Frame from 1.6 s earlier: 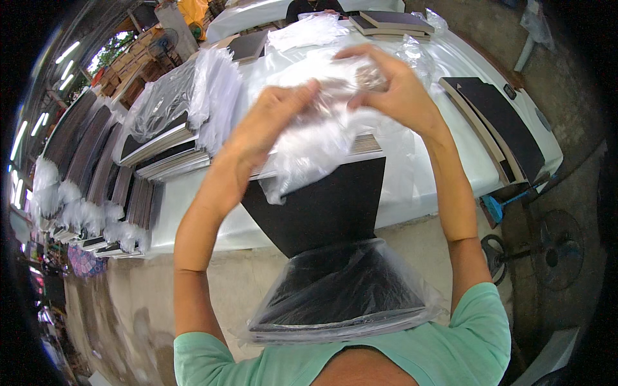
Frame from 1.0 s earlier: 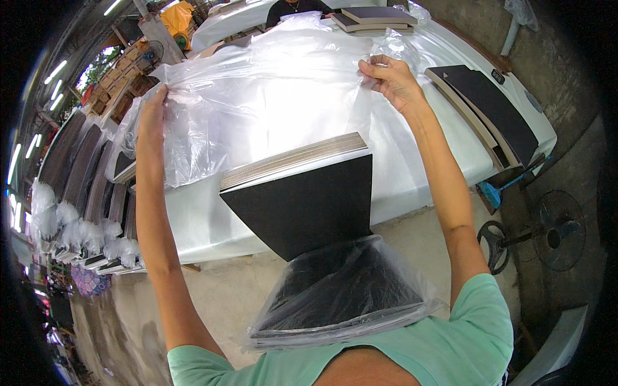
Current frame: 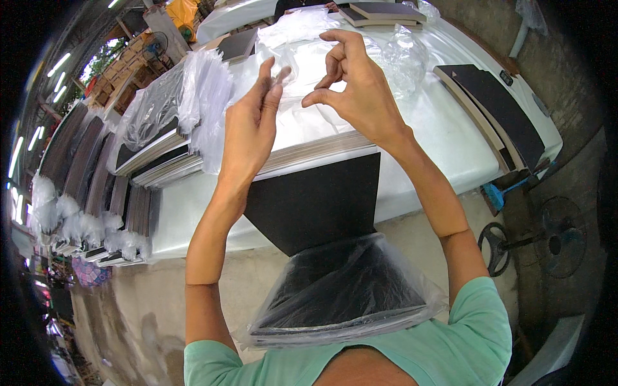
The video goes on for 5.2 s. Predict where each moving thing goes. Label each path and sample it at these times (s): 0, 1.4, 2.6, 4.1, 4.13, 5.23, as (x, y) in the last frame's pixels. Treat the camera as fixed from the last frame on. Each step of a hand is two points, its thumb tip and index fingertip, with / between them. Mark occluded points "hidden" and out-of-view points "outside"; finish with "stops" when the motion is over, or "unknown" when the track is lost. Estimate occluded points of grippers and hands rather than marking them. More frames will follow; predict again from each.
clear plastic bag: (295, 106) (240, 111) (243, 237) (320, 237) (324, 238) (343, 294)
black and white board: (319, 201) (319, 201) (319, 201) (327, 269) (328, 269) (340, 292)
left hand: (278, 84)/(270, 61) (190, 36)/(187, 15) (223, 271)/(225, 243) (246, 251)/(252, 216) (252, 254)/(260, 219) (265, 267)/(260, 253)
right hand: (308, 100)/(324, 45) (297, 175)/(288, 172) (347, 244)/(327, 249) (405, 203)/(385, 194) (408, 202)/(387, 192) (393, 233)/(391, 231)

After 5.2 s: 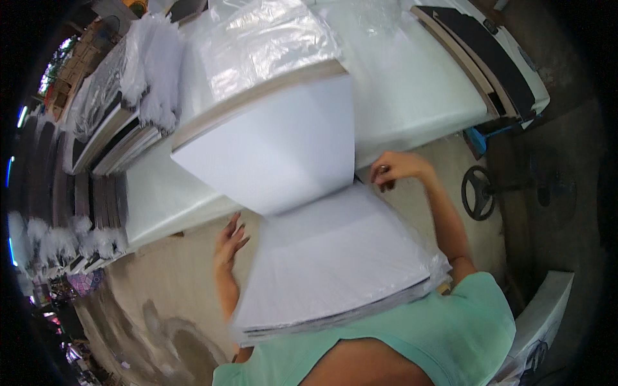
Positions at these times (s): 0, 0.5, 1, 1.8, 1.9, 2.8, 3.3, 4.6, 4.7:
bunch of clear plastic bags: (270, 43) (265, 51) (270, 46) (262, 46) (264, 42) (260, 21) (257, 24) (292, 25) (283, 19)
left hand: (243, 231)/(236, 216) (199, 97)/(197, 72) (265, 114)/(261, 78) (237, 69)/(236, 71) (238, 65)/(237, 66) (217, 21)/(224, 31) outside outside outside
right hand: (379, 180)/(376, 178) (311, 78)/(308, 70) (318, 69)/(315, 65) (290, 67)/(287, 53) (289, 71)/(287, 52) outside outside outside outside

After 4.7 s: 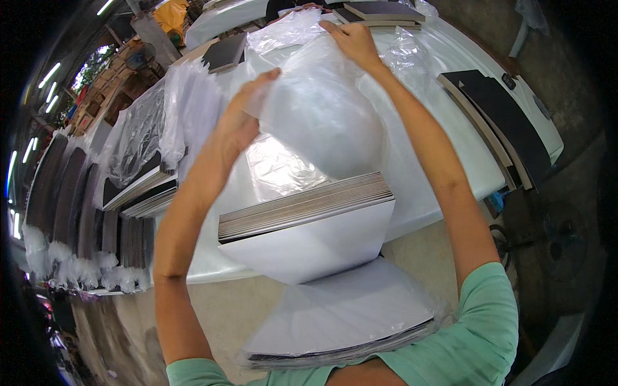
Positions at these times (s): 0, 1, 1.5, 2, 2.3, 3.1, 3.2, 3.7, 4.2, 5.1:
clear plastic bag: hidden hidden (314, 141) (316, 139) (315, 141) (305, 189) (309, 187) (314, 213) (313, 234) (276, 360)
bunch of clear plastic bags: (319, 106) (311, 126) (314, 143) stops
left hand: (276, 74)/(286, 75) (280, 180)/(291, 160) (284, 144)/(295, 119) (320, 123)/(314, 111) (313, 108)/(314, 94) (297, 101)/(282, 55) (309, 112)/(296, 59) (315, 135)/(306, 75) (312, 133)/(314, 89) (239, 83)/(193, 37)
right hand: (319, 33)/(334, 40) (347, 155)/(337, 142) (335, 129)/(330, 113) (324, 101)/(323, 80) (323, 94)/(324, 74) (337, 144)/(337, 144) (340, 147)/(342, 148) (334, 155)/(335, 148) (332, 162)/(334, 158) (337, 246)/(339, 250)

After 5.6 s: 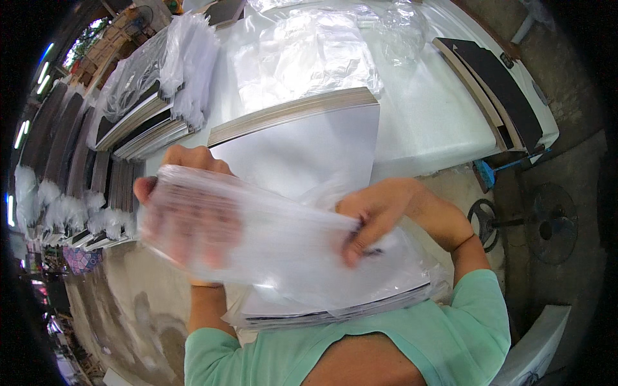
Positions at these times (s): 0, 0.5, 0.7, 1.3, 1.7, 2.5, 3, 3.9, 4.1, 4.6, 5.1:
black and white board: (304, 154) (304, 154) (304, 154) (303, 174) (298, 205) (336, 271) (330, 256) stops
clear plastic bag: (261, 227) (300, 204) (307, 250) (295, 224) (294, 226) (340, 276) (335, 261) stops
clear plastic bag: hidden hidden hidden hidden hidden hidden (312, 57) (337, 28) (359, 45) (353, 55) (372, 43)
left hand: (192, 219)/(211, 213) (246, 190)/(253, 191) (228, 190)/(236, 194) (209, 197)/(203, 175) (204, 198)/(201, 167) (267, 238)/(263, 225) (177, 195)/(166, 172) (279, 65)/(282, 62) (308, 39)/(311, 39) (321, 5)/(333, 19) (344, 19)/(351, 17)
right hand: (357, 265)/(357, 257) (374, 167)/(356, 159) (379, 186)/(360, 161) (398, 169)/(386, 141) (384, 183)/(381, 178) (371, 203)/(373, 200) (349, 70)/(343, 57) outside (346, 13)/outside outside/(357, 0) outside

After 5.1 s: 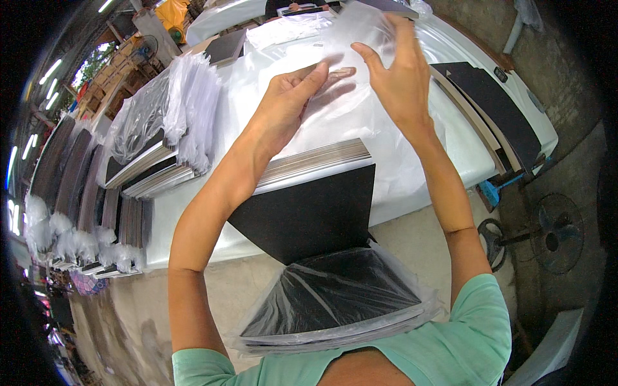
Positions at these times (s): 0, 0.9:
clear plastic bag: (362, 87) (361, 187)
left hand: (330, 72)/(338, 64) (378, 197)/(387, 151)
right hand: (364, 43)/(377, 36) (375, 202)/(382, 185)

